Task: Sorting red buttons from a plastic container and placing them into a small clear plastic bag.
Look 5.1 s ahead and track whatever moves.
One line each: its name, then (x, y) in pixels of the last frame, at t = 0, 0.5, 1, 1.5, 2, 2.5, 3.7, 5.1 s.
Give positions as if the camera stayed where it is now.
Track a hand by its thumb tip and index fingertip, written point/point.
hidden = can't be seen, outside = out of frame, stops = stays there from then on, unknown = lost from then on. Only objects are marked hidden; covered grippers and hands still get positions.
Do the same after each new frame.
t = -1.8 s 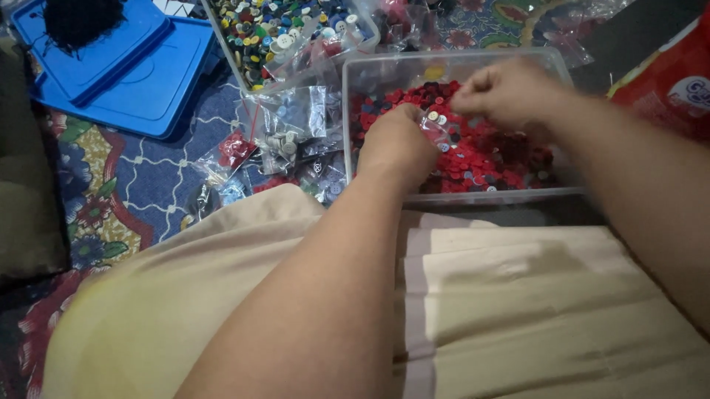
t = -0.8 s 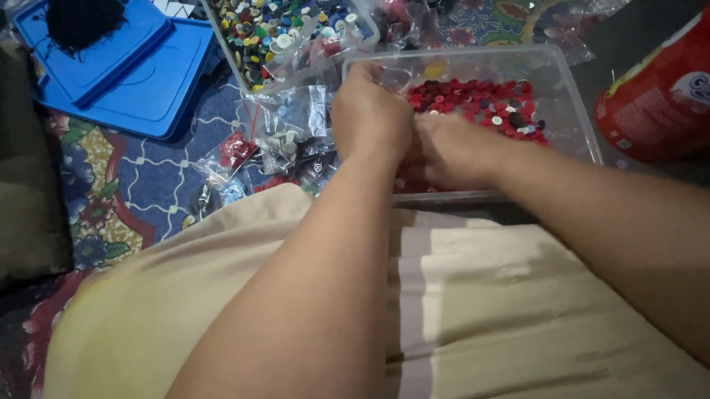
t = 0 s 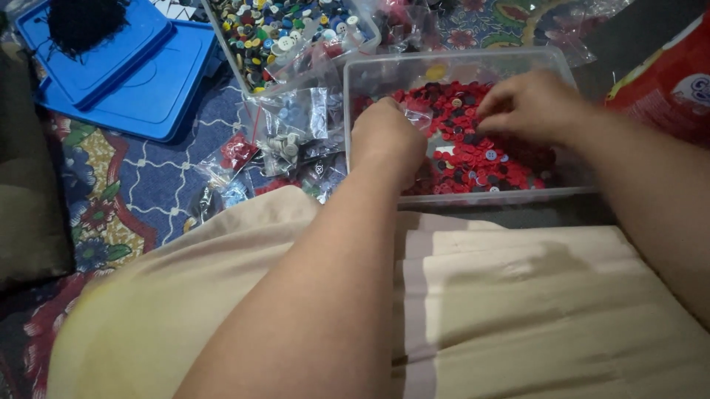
small clear plastic bag: (417, 117) (429, 125) (435, 120) (432, 120) (431, 123) (428, 122) (434, 127) (437, 126)
left hand: (402, 142)/(406, 129) (414, 148)/(416, 128) (429, 141)/(421, 118) (430, 142)/(426, 126) (427, 148)/(417, 123) (428, 147)/(417, 125) (427, 143)/(420, 124) (429, 146)/(424, 129)
right hand: (487, 132)/(484, 119) (488, 96)/(488, 102) (472, 88)/(472, 92) (453, 77)/(448, 80) (450, 128)/(458, 120) (460, 136)/(469, 128) (492, 129)/(494, 121) (482, 106)/(477, 99)

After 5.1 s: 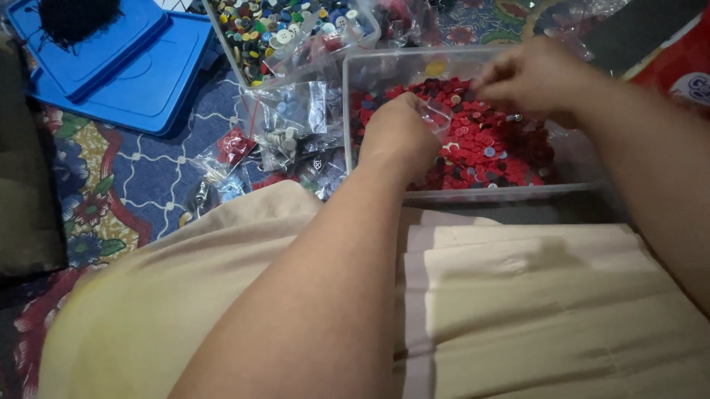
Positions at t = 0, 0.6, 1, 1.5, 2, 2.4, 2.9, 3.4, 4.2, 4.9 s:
small clear plastic bag: (437, 121) (436, 121) (429, 119) (406, 93) (403, 95) (410, 103) (423, 125) (412, 115) (408, 101) (426, 111)
left hand: (430, 141)/(424, 123) (425, 140)/(421, 114) (425, 139)/(415, 122) (399, 117)/(401, 95) (401, 120)/(389, 94) (400, 122)/(401, 108) (408, 135)/(403, 126) (406, 130)/(396, 120) (404, 129)/(394, 94) (422, 130)/(411, 101)
right hand: (482, 101)/(477, 94) (482, 97)/(475, 102) (461, 117)/(453, 110) (455, 138)/(446, 119) (453, 153)/(426, 144) (503, 113)/(493, 106) (451, 141)/(449, 136) (434, 84)/(419, 79) (543, 160)/(487, 160) (481, 131)/(481, 125)

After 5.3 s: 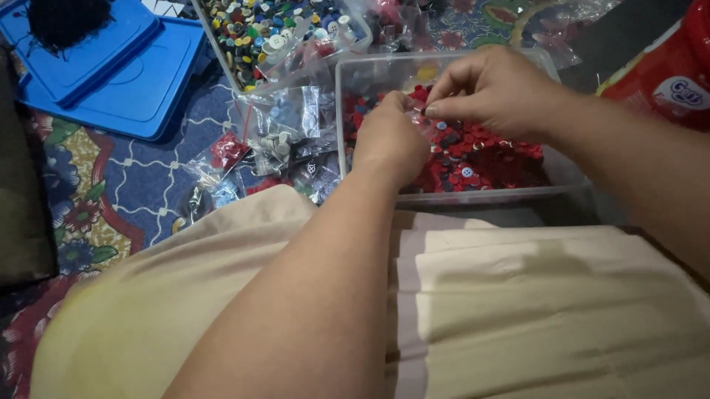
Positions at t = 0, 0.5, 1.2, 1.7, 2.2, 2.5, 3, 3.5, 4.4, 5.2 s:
small clear plastic bag: (420, 121) (423, 114) (430, 124) (429, 127) (430, 126) (434, 125) stops
left hand: (428, 131)/(414, 114) (426, 134)/(414, 108) (424, 144)/(416, 115) (414, 148)/(417, 118) (416, 145)/(416, 118) (434, 146)/(422, 120) (429, 146)/(422, 123) (433, 137)/(428, 119) (434, 141)/(425, 116) (433, 142)/(426, 122)
right hand: (437, 114)/(430, 112) (466, 122)/(463, 115) (448, 109)/(436, 107) (458, 144)/(455, 135) (469, 133)/(468, 130) (480, 167)/(479, 156) (475, 105)/(473, 106) (462, 106)/(462, 112) (474, 141)/(468, 133) (479, 112)/(476, 115)

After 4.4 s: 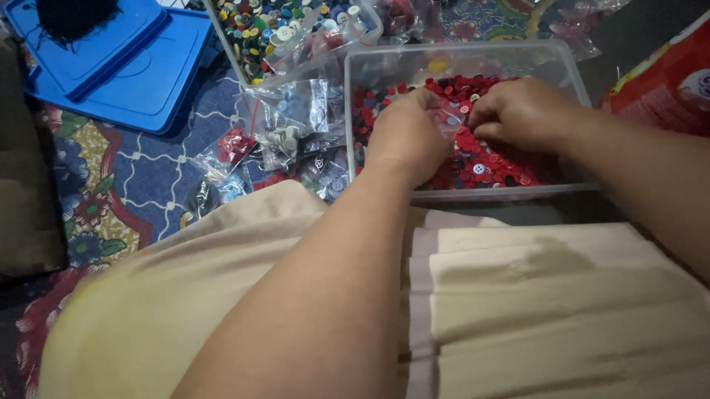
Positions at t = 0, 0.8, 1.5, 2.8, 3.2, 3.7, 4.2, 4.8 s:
left hand: (444, 135)/(435, 110) (444, 137)/(437, 116) (441, 141)/(436, 117) (431, 143)/(430, 109) (429, 142)/(430, 109) (435, 140)/(433, 112) stops
right hand: (485, 135)/(478, 128) (491, 106)/(488, 109) (480, 126)/(470, 118) (492, 119)/(476, 115) (497, 114)/(486, 103) (462, 98)/(454, 94) (477, 156)/(478, 151) (471, 114)/(464, 109)

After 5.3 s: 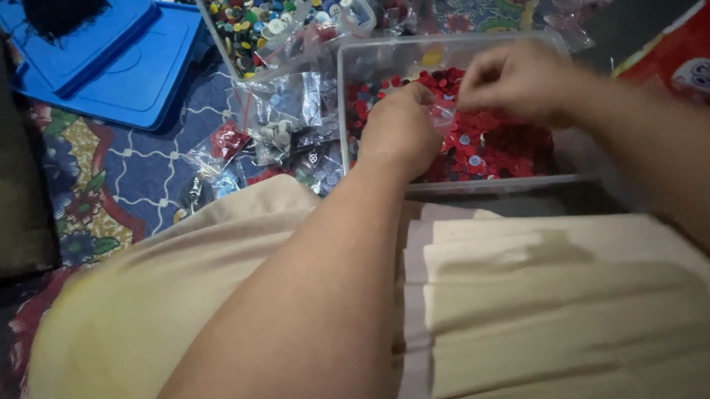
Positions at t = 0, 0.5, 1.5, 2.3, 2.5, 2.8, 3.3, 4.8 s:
small clear plastic bag: (442, 115) (436, 112) (436, 110) (439, 116) (439, 117) (438, 113) (427, 107) (437, 112)
left hand: (427, 134)/(429, 105) (426, 123)/(431, 105) (429, 131)/(423, 101) (425, 119)/(427, 107) (434, 128)/(424, 105) (428, 126)/(425, 109) (415, 131)/(417, 98) (427, 125)/(426, 103)
right hand: (465, 106)/(465, 102) (506, 182)/(504, 168) (462, 115)/(456, 110) (460, 171)/(459, 166) (459, 174)/(455, 171) (469, 113)/(464, 106) (458, 183)/(441, 171) (494, 91)/(482, 87)

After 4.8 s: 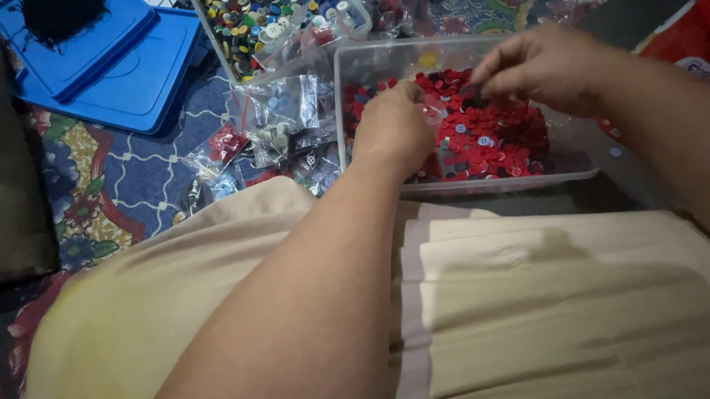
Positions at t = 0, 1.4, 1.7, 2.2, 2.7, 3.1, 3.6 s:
small dark button: hidden hidden (456, 84) (441, 102) (441, 102) (441, 107) hidden
left hand: (423, 125)/(421, 103) (421, 136)/(422, 107) (423, 140)/(424, 107) (428, 135)/(426, 113) (426, 137)/(425, 108) (428, 135)/(425, 109) (431, 132)/(426, 114)
right hand: (489, 91)/(477, 87) (482, 134)/(481, 132) (466, 91)/(464, 87) (452, 105)/(443, 99) stops

